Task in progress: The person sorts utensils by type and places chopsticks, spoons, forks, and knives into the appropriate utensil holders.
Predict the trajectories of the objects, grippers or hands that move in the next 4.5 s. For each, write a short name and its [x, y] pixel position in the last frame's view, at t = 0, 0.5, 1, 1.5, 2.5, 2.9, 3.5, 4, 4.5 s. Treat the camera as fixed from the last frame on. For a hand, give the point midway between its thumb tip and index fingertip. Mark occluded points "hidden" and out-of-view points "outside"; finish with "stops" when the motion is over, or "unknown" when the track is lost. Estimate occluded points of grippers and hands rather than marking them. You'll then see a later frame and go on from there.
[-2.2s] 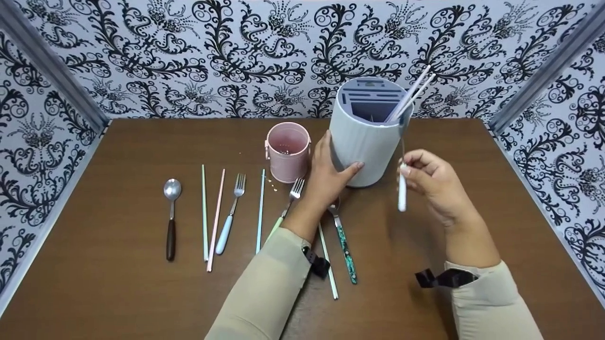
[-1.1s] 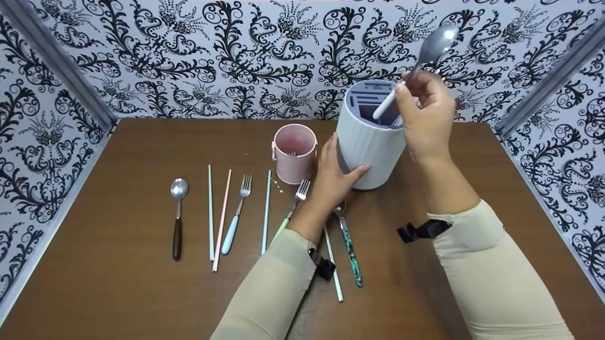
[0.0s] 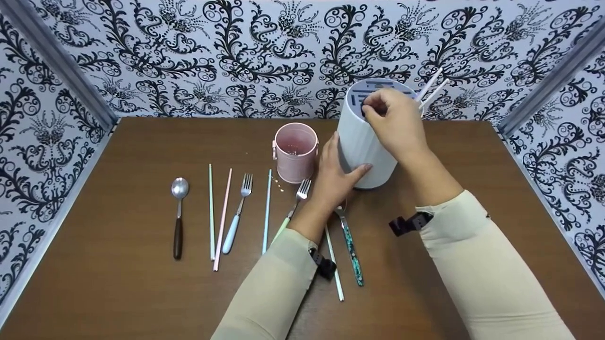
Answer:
right hand: [367, 108] [369, 110] [382, 113] [386, 152] [357, 206] [351, 221] [345, 233] [351, 235] [357, 236]

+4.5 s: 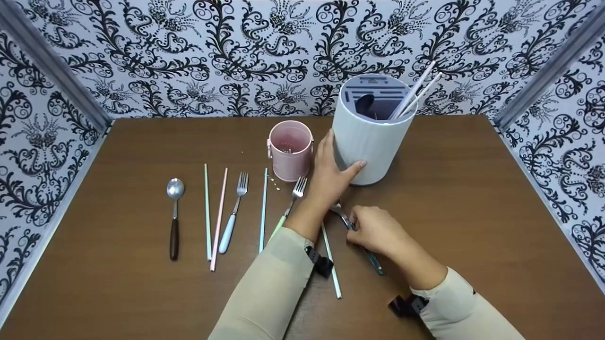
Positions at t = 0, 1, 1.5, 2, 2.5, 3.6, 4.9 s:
spoon with teal patterned handle: [356, 235] [387, 216] [404, 204] [403, 182] [424, 95] [387, 83] [373, 97]
right hand: [354, 233] [388, 219] [406, 210] [403, 186] [417, 113] [382, 93] [372, 110]

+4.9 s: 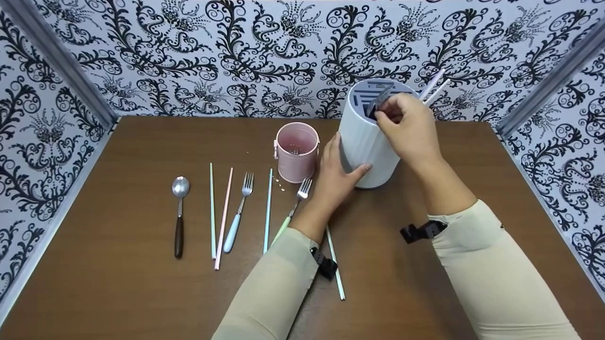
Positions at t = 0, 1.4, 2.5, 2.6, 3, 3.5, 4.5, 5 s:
pale green chopstick: [334, 256] [334, 256] [334, 256] [334, 256] [334, 256] [334, 255] [348, 244] [357, 240]
right hand: [380, 114] [392, 147] [374, 187] [371, 190] [352, 205] [331, 233] [346, 238] [353, 229]

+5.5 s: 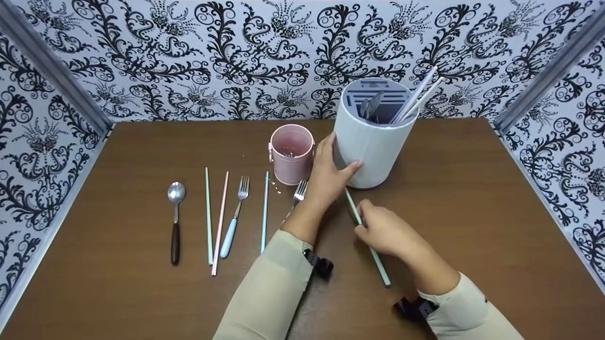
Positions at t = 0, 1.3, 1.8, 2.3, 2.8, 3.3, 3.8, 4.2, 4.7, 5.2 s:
pale green chopstick: [367, 236] [387, 214] [406, 172] [453, 106] [488, 78] [450, 84] [437, 87] [417, 99] stops
right hand: [361, 225] [386, 213] [403, 178] [444, 109] [478, 79] [439, 91] [422, 101] [422, 103] [426, 106] [420, 127]

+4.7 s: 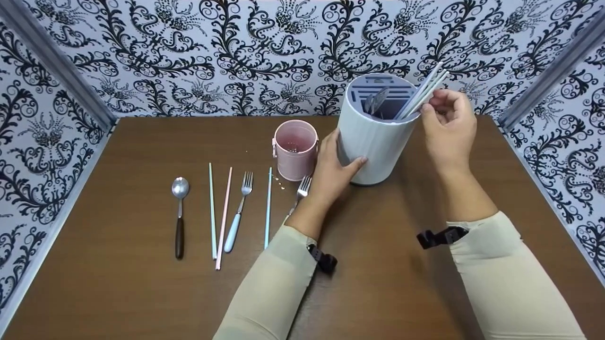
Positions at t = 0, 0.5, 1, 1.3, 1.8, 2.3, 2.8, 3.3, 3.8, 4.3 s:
right hand: [431, 102] [425, 123] [408, 145] [403, 154] [398, 160] [396, 163] [374, 167] [339, 156] [316, 151] [312, 151]

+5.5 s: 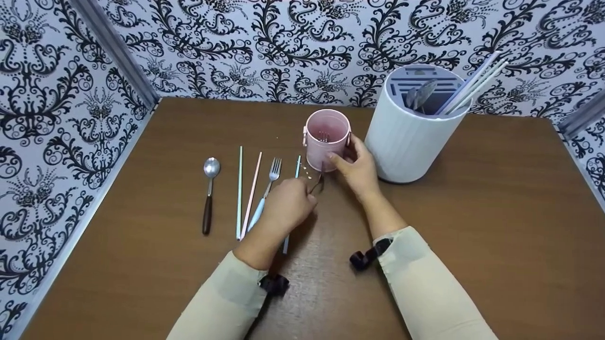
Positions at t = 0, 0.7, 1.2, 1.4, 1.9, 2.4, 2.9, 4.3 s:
green-handled fork: [312, 192] [285, 158] [293, 125] [295, 120] [304, 122] [314, 130] [314, 135] [316, 144]
left hand: [309, 202] [288, 162] [298, 126] [299, 122] [311, 126] [321, 134] [315, 139] [312, 146]

